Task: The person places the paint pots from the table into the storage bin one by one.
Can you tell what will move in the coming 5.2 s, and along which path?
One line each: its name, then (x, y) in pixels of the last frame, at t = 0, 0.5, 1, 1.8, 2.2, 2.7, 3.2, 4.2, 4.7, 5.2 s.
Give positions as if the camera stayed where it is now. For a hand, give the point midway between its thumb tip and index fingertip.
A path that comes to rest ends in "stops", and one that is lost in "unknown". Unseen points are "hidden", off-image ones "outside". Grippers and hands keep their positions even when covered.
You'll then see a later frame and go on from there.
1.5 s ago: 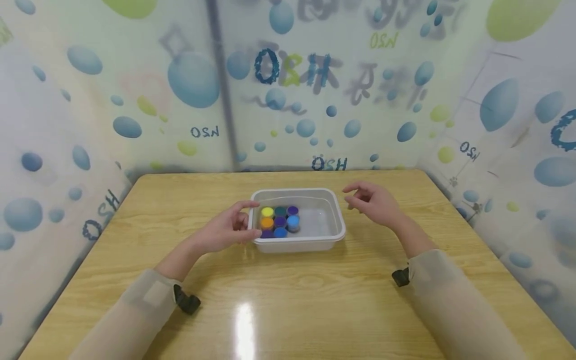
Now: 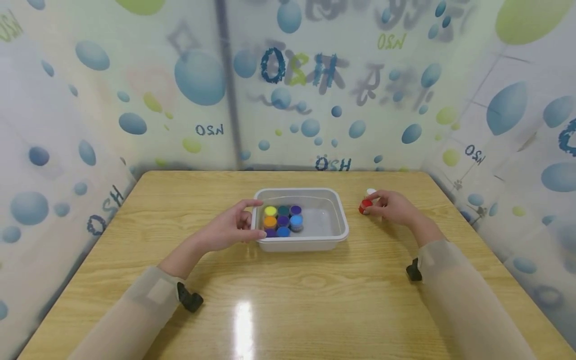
red paint pot: (365, 206) (363, 195) (328, 200) (297, 217) (297, 226) (297, 230) stops
right hand: (361, 207) (360, 197) (325, 202) (292, 218) (292, 226) (292, 229) (292, 231) (292, 229) (304, 212) (348, 207)

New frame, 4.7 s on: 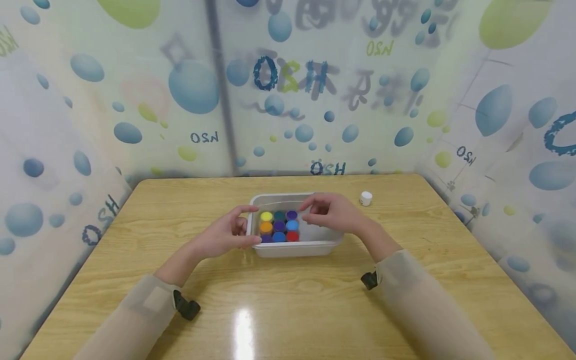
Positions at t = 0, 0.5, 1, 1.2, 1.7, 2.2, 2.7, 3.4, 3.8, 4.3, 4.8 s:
white paint pot: (366, 198) (366, 198) (366, 198) (366, 198) (366, 198) (366, 198) (364, 196) (353, 185) (333, 187) (307, 199) (300, 207)
right hand: (298, 216) (342, 210) (370, 214) (373, 210) (371, 200) (365, 195) (362, 198) (349, 187) (329, 188) (303, 200) (295, 210)

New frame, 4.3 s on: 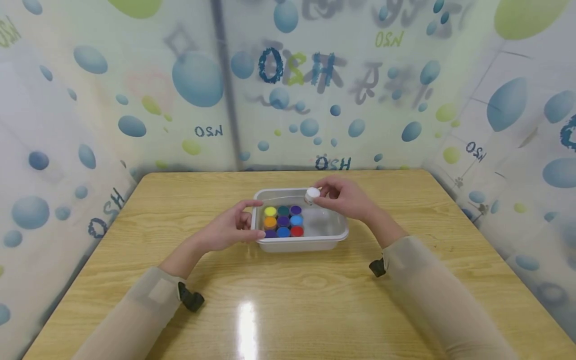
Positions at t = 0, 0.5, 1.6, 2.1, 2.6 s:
white paint pot: (312, 195) (305, 204) (308, 212) stops
right hand: (308, 196) (300, 206) (303, 212) stops

